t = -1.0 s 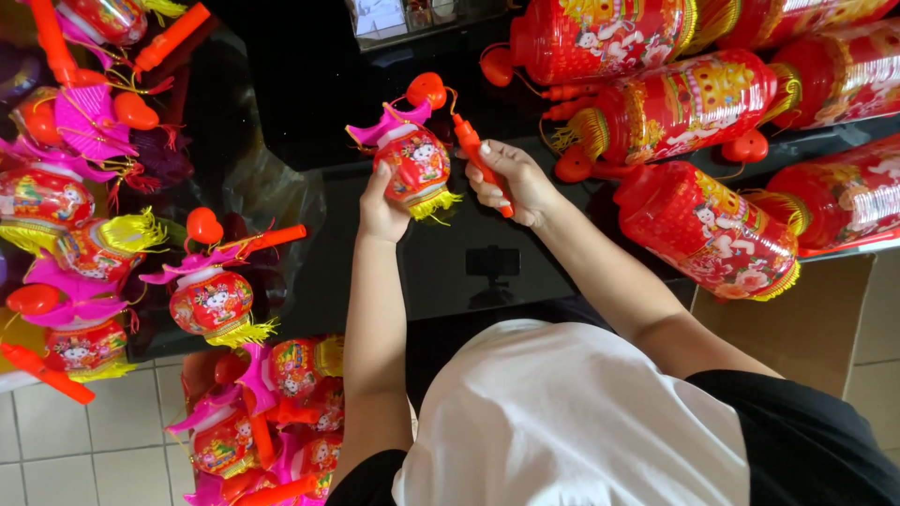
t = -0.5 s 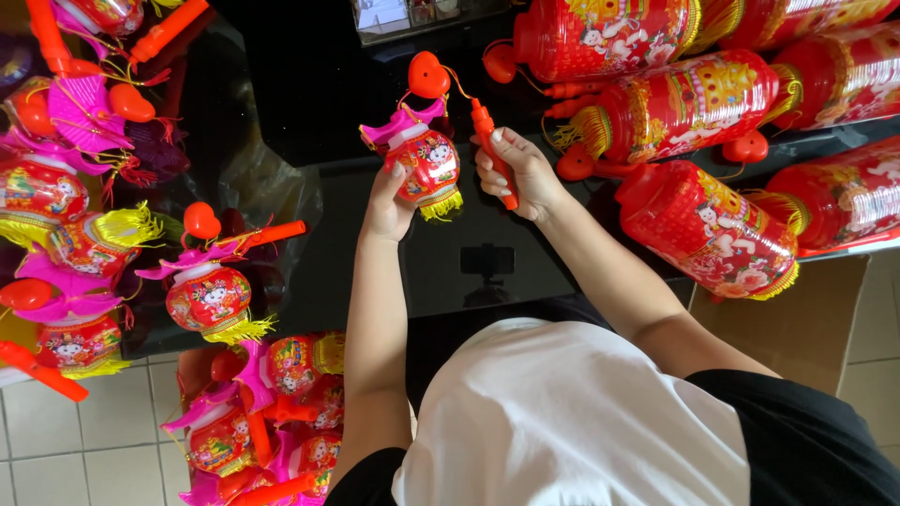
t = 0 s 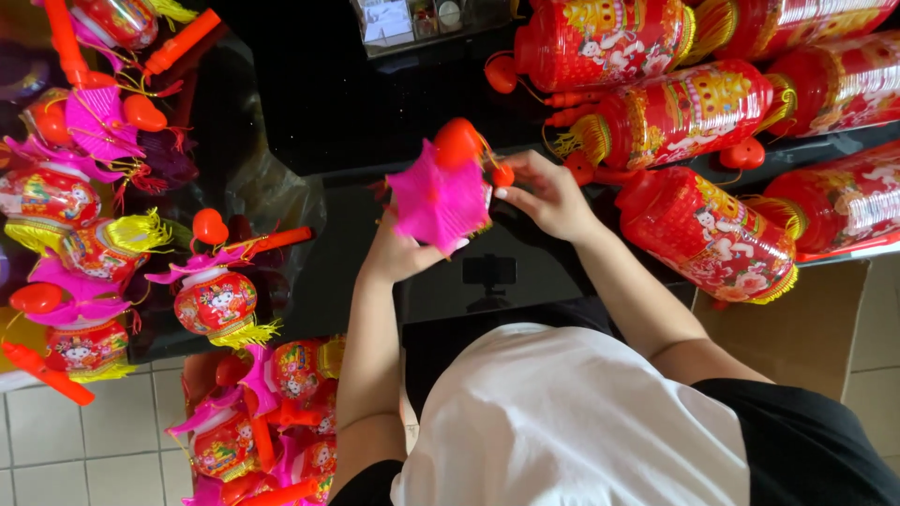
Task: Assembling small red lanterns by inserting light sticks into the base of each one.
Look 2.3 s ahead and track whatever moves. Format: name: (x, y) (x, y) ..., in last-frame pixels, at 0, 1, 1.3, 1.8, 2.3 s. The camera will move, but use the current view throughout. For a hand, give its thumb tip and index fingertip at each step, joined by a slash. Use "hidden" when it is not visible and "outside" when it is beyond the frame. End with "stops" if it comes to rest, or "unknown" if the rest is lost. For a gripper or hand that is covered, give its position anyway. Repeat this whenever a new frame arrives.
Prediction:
small red lantern with pink top and yellow tassel: (439, 201) (424, 210) (383, 185) (380, 173) (380, 173)
red-orange lantern light stick: (502, 176) (506, 196) (500, 180) (505, 177) (468, 162)
left hand: (465, 233)/(453, 181) (451, 230)/(417, 192) (406, 194)/(346, 171) (491, 145)/(497, 131) (449, 148)/(455, 133)
right hand: (498, 193)/(496, 166) (508, 194)/(496, 182) (496, 165)/(480, 165) (503, 169)/(491, 176) (494, 169)/(491, 188)

